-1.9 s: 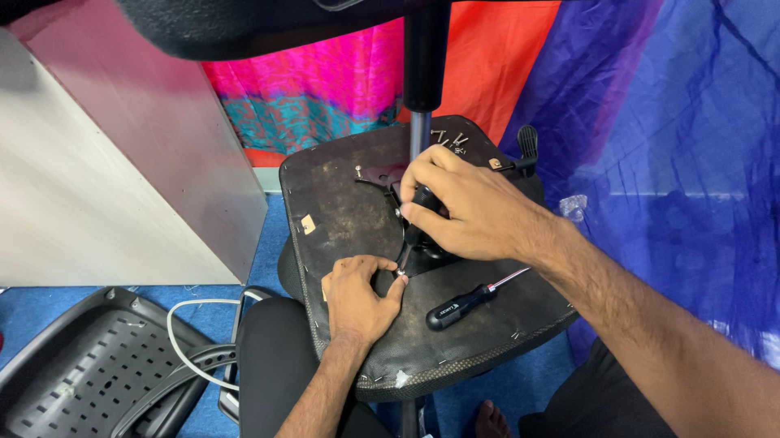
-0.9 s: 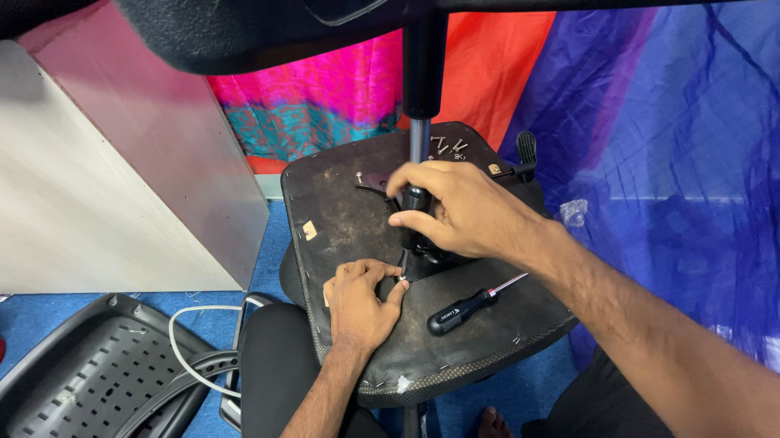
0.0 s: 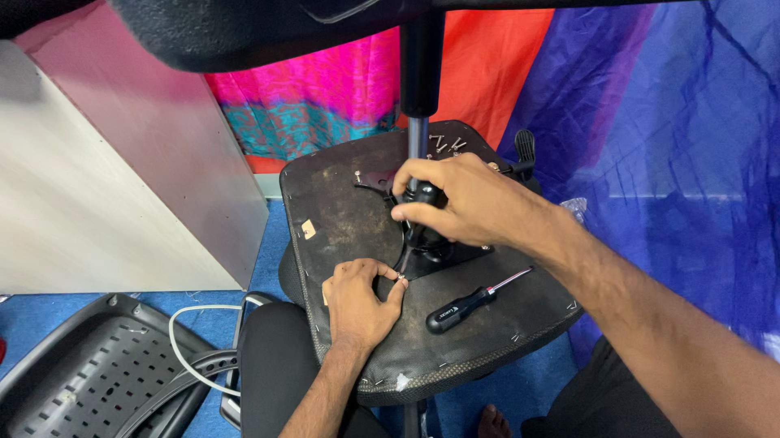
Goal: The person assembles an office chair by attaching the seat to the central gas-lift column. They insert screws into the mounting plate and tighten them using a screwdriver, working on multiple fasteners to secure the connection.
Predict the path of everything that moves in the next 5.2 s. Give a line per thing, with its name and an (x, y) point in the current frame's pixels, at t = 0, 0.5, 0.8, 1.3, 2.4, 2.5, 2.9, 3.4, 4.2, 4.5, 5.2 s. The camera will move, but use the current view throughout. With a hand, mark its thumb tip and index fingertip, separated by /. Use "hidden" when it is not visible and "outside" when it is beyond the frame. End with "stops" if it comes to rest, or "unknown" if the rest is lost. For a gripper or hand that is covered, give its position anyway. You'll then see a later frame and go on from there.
black-handled screwdriver with long grip: (414, 226) (418, 226) (415, 226) (416, 228) (413, 222) (414, 226) (411, 231) (413, 225) (410, 224) (412, 230) (466, 204)
silver mounting screw: (401, 277) (403, 277) (401, 277) (404, 277) (404, 276) (403, 276) (403, 277) (400, 277) (399, 276) (401, 276) (517, 192)
left hand: (403, 285)/(393, 281) (405, 286)/(393, 281) (404, 286)/(394, 282) (405, 285)/(394, 281) (406, 284)/(397, 281) (405, 284)/(396, 281) (405, 283)/(394, 279) (404, 284)/(392, 279) (403, 283)/(395, 276) (405, 283)/(397, 276) (318, 232)/(282, 226)
right hand: (408, 215)/(411, 206) (397, 205)/(406, 192) (403, 214)/(402, 176) (401, 212)/(403, 194) (408, 214)/(411, 190) (401, 214)/(406, 190) (400, 227)/(401, 202) (395, 219)/(401, 187) (406, 223)/(387, 190) (408, 223)/(409, 211) (470, 173)/(472, 181)

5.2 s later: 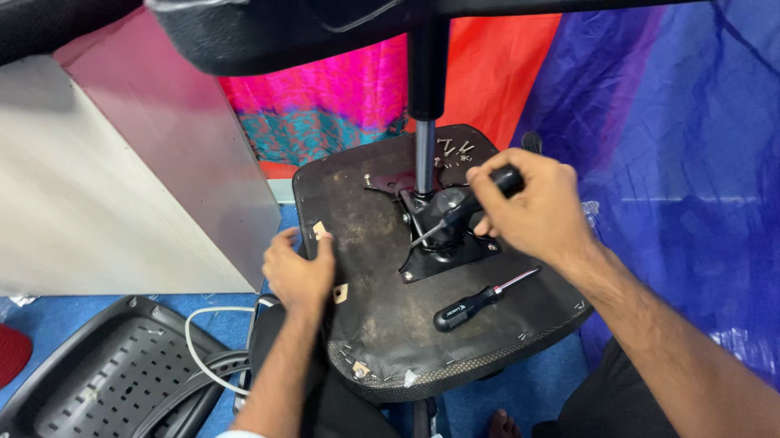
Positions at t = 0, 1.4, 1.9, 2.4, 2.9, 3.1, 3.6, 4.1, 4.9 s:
black-handled screwdriver with long grip: (468, 206) (473, 226) (459, 253) (502, 234) (503, 226) (511, 224) (517, 232) (507, 219) (490, 212)
office chair seat with gas-lift column and base: (433, 255) (434, 219) (434, 220) (451, 214) (455, 215) (459, 211) (455, 213) (440, 213) (417, 212)
left hand: (326, 239)/(292, 234) (407, 273)/(402, 287) (318, 224)/(279, 226) (360, 264)/(347, 290) (408, 288)/(380, 328) (430, 294)/(418, 327) (386, 241)/(383, 259) (374, 252)/(369, 274) (368, 257)/(386, 260)
right hand: (470, 176)/(473, 184) (483, 224)/(488, 217) (476, 254)/(479, 251) (526, 224)/(529, 227) (531, 223)/(532, 223) (535, 221)/(542, 222) (540, 227)/(554, 232) (533, 210)/(546, 212) (511, 203)/(522, 209)

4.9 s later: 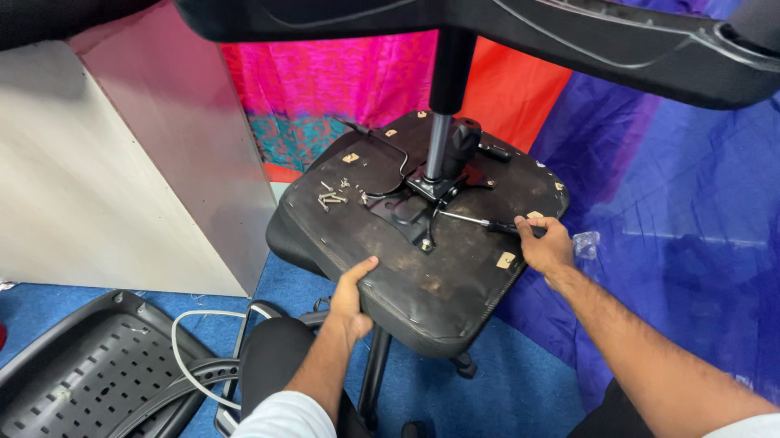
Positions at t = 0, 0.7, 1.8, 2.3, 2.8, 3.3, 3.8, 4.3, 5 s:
black-handled screwdriver with long grip: (497, 226) (526, 221) (476, 234) (473, 235) (470, 238) (471, 238) (466, 238) (470, 239) (473, 235)
office chair seat with gas-lift column and base: (427, 219) (437, 250) (428, 244) stops
silver mounting screw: (425, 245) (425, 245) (449, 279) stops
left hand: (373, 259)/(390, 264) (403, 314)/(416, 319) (455, 284)/(447, 283) stops
right hand: (519, 219)/(529, 226) (532, 208)/(548, 197) (466, 224)/(475, 203) (463, 221)/(459, 201) (469, 229)/(473, 206) (462, 216)/(471, 205) (462, 222)/(448, 197) (460, 219)/(463, 200) (469, 217)/(480, 205)

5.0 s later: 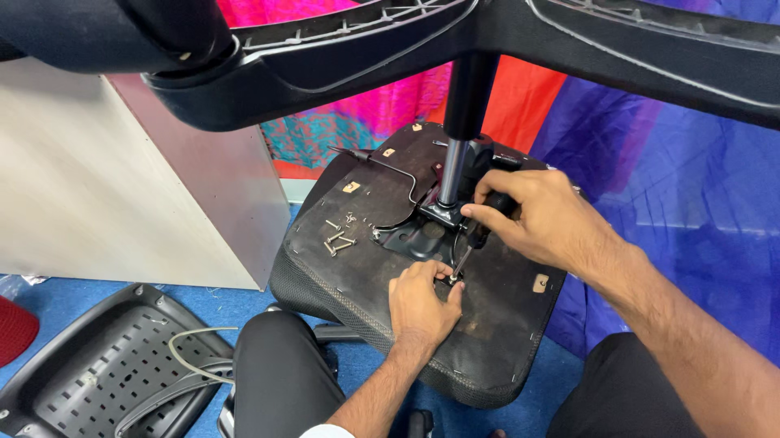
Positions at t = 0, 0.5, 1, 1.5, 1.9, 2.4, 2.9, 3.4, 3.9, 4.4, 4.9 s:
left hand: (459, 287)/(448, 277) (459, 288)/(448, 278) (458, 287)/(449, 277) (455, 285)/(445, 276) (447, 286)/(443, 274) (443, 276)/(411, 256) (436, 256)/(396, 247) (413, 250)/(392, 246) stops
right hand: (476, 215)/(486, 201) (471, 217)/(475, 212) (477, 221)/(475, 201) (468, 215)/(477, 199) (474, 217)/(476, 186) (471, 234)/(473, 205) (472, 220)/(470, 194) (468, 222)/(467, 189) (468, 219)/(469, 200) (479, 219)/(476, 197) (491, 224)/(494, 188)

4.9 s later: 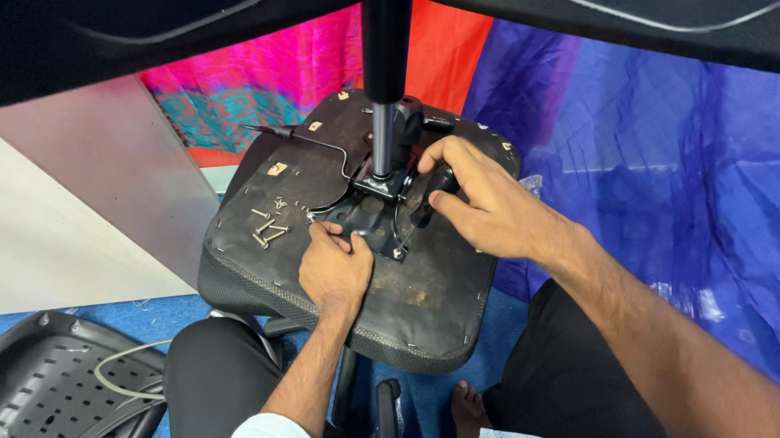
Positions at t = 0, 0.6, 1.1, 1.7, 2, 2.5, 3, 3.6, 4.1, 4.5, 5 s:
black-handled screwdriver with long grip: (427, 209) (412, 202) (412, 203) (409, 202) (412, 203) (412, 203) (408, 203) (418, 203) (407, 204) (408, 206) (402, 208)
left hand: (357, 236)/(337, 234) (359, 237)/(339, 234) (363, 241)/(344, 236) (365, 241)/(346, 237) (366, 242)/(347, 238) (366, 244)/(347, 239) (365, 243)/(347, 239) (364, 243)/(346, 238) (381, 249)/(371, 232) (407, 259)/(389, 236) (408, 262)/(391, 242)
right hand: (426, 197)/(424, 158) (407, 198)/(399, 151) (394, 184)/(402, 171) (404, 188)/(396, 152) (406, 193)/(414, 158) (402, 192)/(405, 150) (396, 199)/(400, 166) (412, 194)/(408, 149) (400, 199)/(394, 163) (403, 194)/(394, 157) (397, 196)/(403, 154)

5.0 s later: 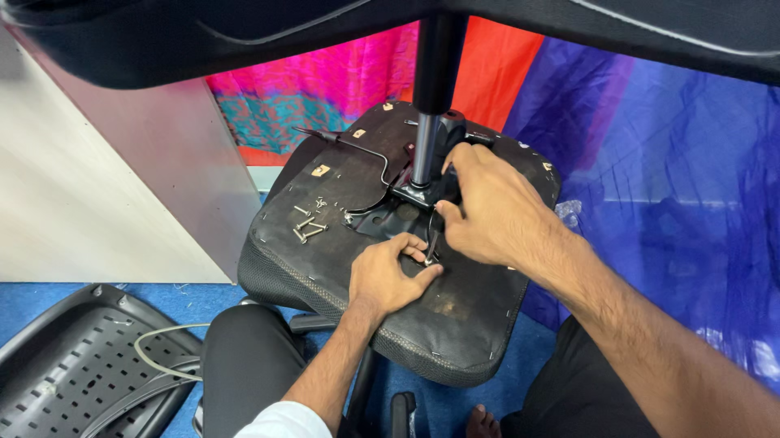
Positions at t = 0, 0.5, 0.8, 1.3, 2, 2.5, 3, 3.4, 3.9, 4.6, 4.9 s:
left hand: (437, 270)/(421, 249) (429, 265)/(420, 250) (427, 265)/(422, 250) (436, 244)/(431, 233) (443, 254)/(442, 242) (440, 252)/(441, 240) (441, 258)/(440, 244) (446, 257)/(439, 240) (438, 252)/(440, 241) stops
right hand: (436, 204)/(446, 164) (442, 187)/(468, 183) (426, 171)/(476, 181) (438, 203)/(430, 156) (430, 196)/(452, 192) (433, 204)/(428, 180) (431, 196)/(442, 193) (432, 206)/(446, 191) (429, 213)/(420, 190) (426, 215)/(411, 172) (433, 216)/(419, 183)

